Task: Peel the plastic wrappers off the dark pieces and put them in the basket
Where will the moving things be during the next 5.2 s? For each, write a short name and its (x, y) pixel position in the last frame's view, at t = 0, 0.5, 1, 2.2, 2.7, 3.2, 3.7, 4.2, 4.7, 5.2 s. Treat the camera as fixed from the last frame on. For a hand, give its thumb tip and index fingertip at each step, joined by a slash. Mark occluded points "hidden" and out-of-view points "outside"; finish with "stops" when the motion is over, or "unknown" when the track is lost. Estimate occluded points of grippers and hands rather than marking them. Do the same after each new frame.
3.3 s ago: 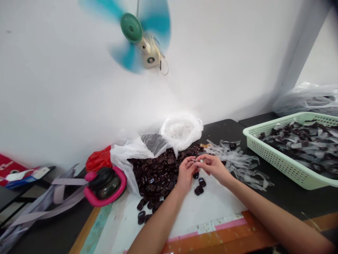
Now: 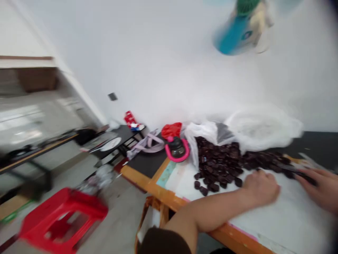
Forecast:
dark plastic piece: hidden hidden (265, 169) (271, 166) (273, 165) (270, 166) (274, 163) (277, 163) (278, 165) (273, 163)

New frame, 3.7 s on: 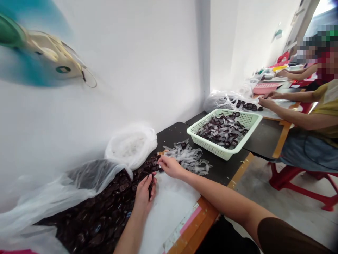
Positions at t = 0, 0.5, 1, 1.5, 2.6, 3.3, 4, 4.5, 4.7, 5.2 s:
right hand: (161, 164)/(159, 165) (161, 167)/(157, 173) (156, 170)/(154, 171) (155, 172)/(157, 173) (154, 178)/(157, 180) (155, 177)/(157, 179) (155, 178)/(155, 174) (153, 178)/(154, 174) (154, 179)/(157, 179) (153, 179)/(153, 180)

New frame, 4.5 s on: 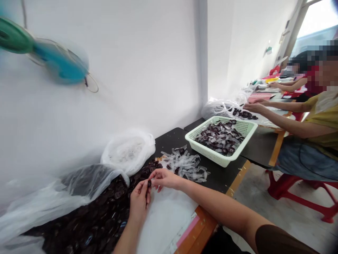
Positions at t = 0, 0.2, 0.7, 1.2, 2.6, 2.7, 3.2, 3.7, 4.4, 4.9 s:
left hand: (150, 181)/(151, 181) (150, 182)/(152, 182) (150, 184)/(152, 186) (149, 187)/(153, 180) (149, 186)/(151, 181) (150, 187)/(151, 183) (151, 187)/(152, 181) (150, 186)/(151, 180) (151, 187)/(151, 180) (153, 187)/(152, 181)
right hand: (151, 184)/(152, 180) (152, 185)/(155, 185) (151, 185)/(151, 186) (151, 185)/(153, 187) (151, 185)/(156, 186) (151, 185)/(156, 186) (151, 183)/(154, 187) (151, 184)/(153, 186) stops

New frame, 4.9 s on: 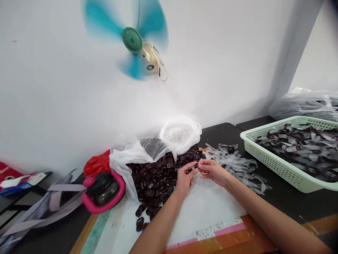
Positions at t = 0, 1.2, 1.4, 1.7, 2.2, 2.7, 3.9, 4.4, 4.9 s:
left hand: (198, 169)/(197, 163) (194, 167)/(196, 169) (196, 168)/(196, 170) (195, 168)/(196, 166) (194, 166)/(194, 165) (195, 167)/(195, 167) (190, 163)/(191, 166) (190, 171)/(188, 164) (190, 163)/(193, 164)

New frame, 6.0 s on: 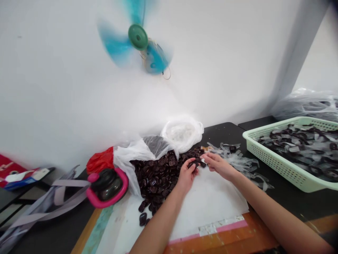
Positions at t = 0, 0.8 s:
dark plastic piece: (196, 162) (201, 168)
left hand: (197, 165)/(196, 160) (201, 170)/(201, 164)

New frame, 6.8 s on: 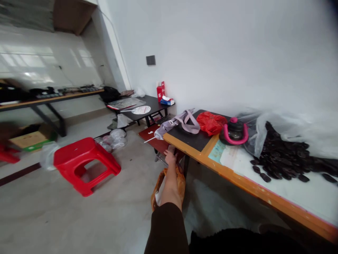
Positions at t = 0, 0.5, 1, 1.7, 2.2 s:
maroon phone with wrist strap: hidden hidden (295, 242) outside outside

